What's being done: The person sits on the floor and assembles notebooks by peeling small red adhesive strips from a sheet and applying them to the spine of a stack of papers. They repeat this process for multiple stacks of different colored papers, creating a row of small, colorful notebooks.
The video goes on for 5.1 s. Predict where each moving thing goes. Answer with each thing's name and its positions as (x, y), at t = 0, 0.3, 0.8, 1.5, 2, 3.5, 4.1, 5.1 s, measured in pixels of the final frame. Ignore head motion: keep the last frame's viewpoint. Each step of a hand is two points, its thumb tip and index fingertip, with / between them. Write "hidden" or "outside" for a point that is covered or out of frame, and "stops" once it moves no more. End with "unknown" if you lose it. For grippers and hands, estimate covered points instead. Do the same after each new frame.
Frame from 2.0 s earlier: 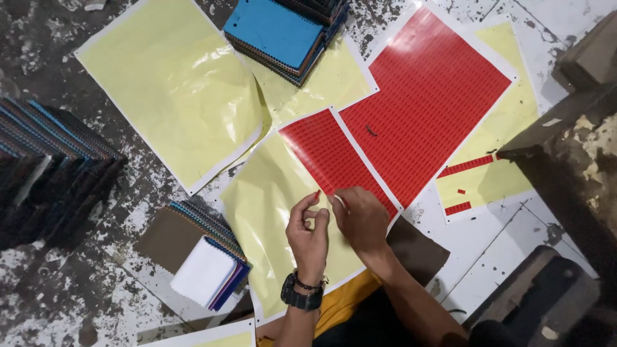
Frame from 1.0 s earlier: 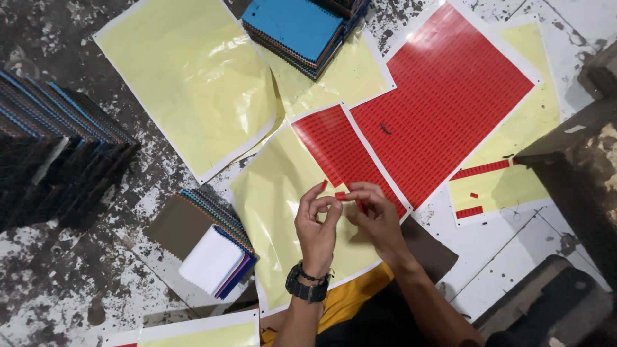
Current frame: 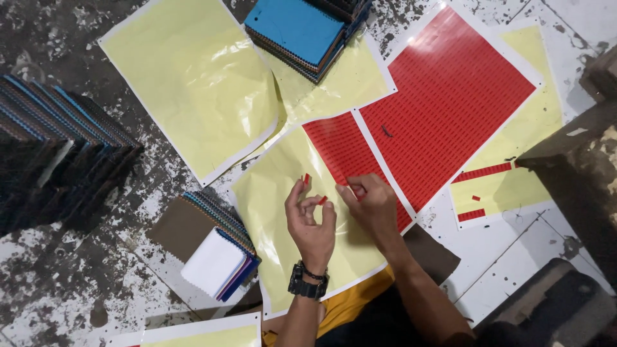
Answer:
left hand: (329, 203)/(298, 181) (332, 204)/(301, 178) (336, 195)/(298, 172) (272, 207)/(263, 187) (277, 209)/(273, 193) (249, 225)/(251, 204) (248, 228)/(246, 208) (204, 252)/(226, 232)
right hand: (339, 189)/(348, 183) (336, 194)/(346, 186) (339, 184)/(347, 176) (337, 187)/(347, 176) (342, 179)/(344, 173) (284, 270)/(283, 251) (286, 272)/(283, 268) (271, 247)/(270, 231)

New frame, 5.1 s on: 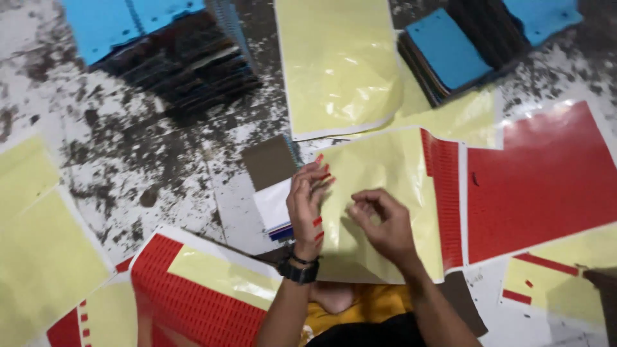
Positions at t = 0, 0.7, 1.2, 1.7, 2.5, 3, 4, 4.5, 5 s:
multicolored fabric swatch book: (273, 186) (273, 186) (280, 187) (271, 185) (282, 185) (289, 183) (280, 186) (286, 185) (290, 184)
left hand: (303, 178)/(323, 175) (239, 195)/(265, 195) (220, 184)/(221, 168) (226, 179)/(232, 170) (235, 172)/(236, 162) (249, 164)/(251, 156) (234, 176)/(228, 148) (236, 167)/(236, 156) (244, 162)/(252, 157)
right hand: (350, 208)/(355, 195) (276, 193)/(274, 193) (256, 159)/(256, 161) (248, 172)/(247, 168) (260, 153)/(260, 152) (263, 157)/(264, 151) (254, 160)/(251, 157) (255, 151)/(259, 153) (263, 154)/(266, 154)

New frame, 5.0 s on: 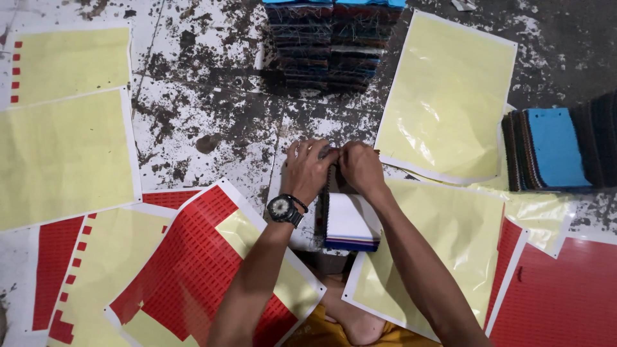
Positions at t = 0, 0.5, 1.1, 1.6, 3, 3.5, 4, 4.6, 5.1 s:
left hand: (326, 158)/(335, 157) (327, 161)/(334, 158) (312, 162)/(325, 154) (314, 166)/(323, 147) (325, 160)/(334, 155) (321, 157)/(329, 134) (324, 160)/(335, 139) (325, 160)/(333, 158) (319, 161)/(332, 147)
right hand: (340, 157)/(340, 158) (346, 160)/(344, 149) (341, 152)/(344, 154) (341, 171)/(339, 163) (348, 158)/(346, 152) (343, 167)/(340, 161) (345, 166)/(342, 162) (340, 159)/(340, 160) (345, 156)/(347, 157)

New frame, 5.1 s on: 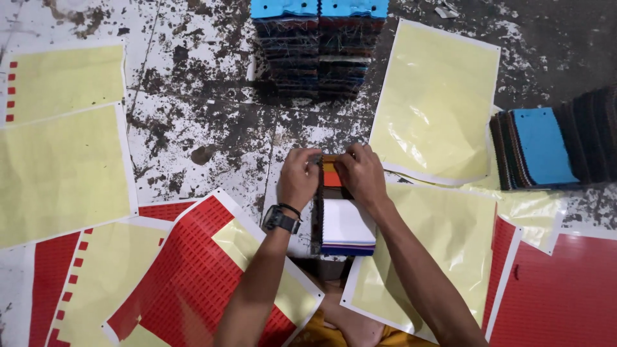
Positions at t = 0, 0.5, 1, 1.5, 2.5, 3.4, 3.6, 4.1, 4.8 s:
left hand: (312, 167)/(324, 153) (320, 151)/(324, 143) (308, 151)/(313, 145) (316, 168)/(323, 166) (317, 150)/(324, 144) (321, 166)/(320, 152) (331, 164)/(322, 154) (326, 163)/(318, 150) (315, 143)/(318, 139)
right hand: (338, 162)/(339, 162) (332, 180)/(328, 169) (340, 174)/(338, 173) (337, 166)/(336, 165) (334, 186)/(330, 178) (333, 163)/(334, 164) (333, 165)/(335, 164) (341, 167)/(340, 165) (332, 191)/(329, 188)

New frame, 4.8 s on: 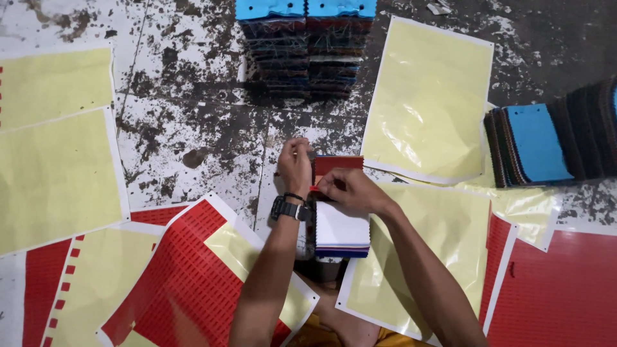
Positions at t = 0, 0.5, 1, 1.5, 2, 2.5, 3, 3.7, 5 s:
multicolored fabric swatch book: (340, 206) (342, 205) (342, 205) (339, 205) (341, 205) (338, 208) (339, 207) (324, 204) (324, 204)
mostly peeled yellow sheet with red stickers: (424, 257) (424, 257) (424, 257) (424, 257) (424, 257) (424, 257) (424, 257) (419, 270) (416, 281)
left hand: (306, 144)/(309, 139) (316, 168)/(314, 152) (321, 167)/(313, 154) (319, 160)/(332, 160) (312, 162)/(321, 159) (309, 160)/(314, 163) (324, 170)/(317, 166) (430, 235)/(442, 224) (481, 282)/(475, 262)
right hand: (324, 193)/(321, 190) (331, 166)/(330, 167) (335, 170)/(332, 161) (336, 193)/(339, 187) (340, 186)/(330, 157) (345, 201)/(343, 188) (326, 268)/(335, 234) (493, 267)/(501, 250) (465, 273)/(474, 271)

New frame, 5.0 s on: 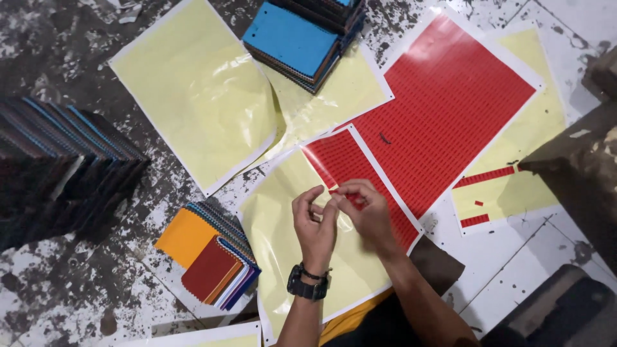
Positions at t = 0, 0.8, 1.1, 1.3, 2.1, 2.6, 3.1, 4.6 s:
left hand: (336, 201)/(324, 188) (331, 198)/(308, 175) (323, 192)/(301, 178) (321, 199)/(296, 178) (319, 187)/(284, 168) (323, 186)/(287, 168) (282, 182)/(268, 167) (182, 283)/(183, 252)
right hand: (332, 199)/(335, 192) (334, 197)/(335, 187) (330, 183)/(339, 173) (332, 183)/(336, 178) (328, 176)/(330, 174) (328, 174)/(335, 167) (318, 206)/(323, 200) (298, 202)/(298, 195)

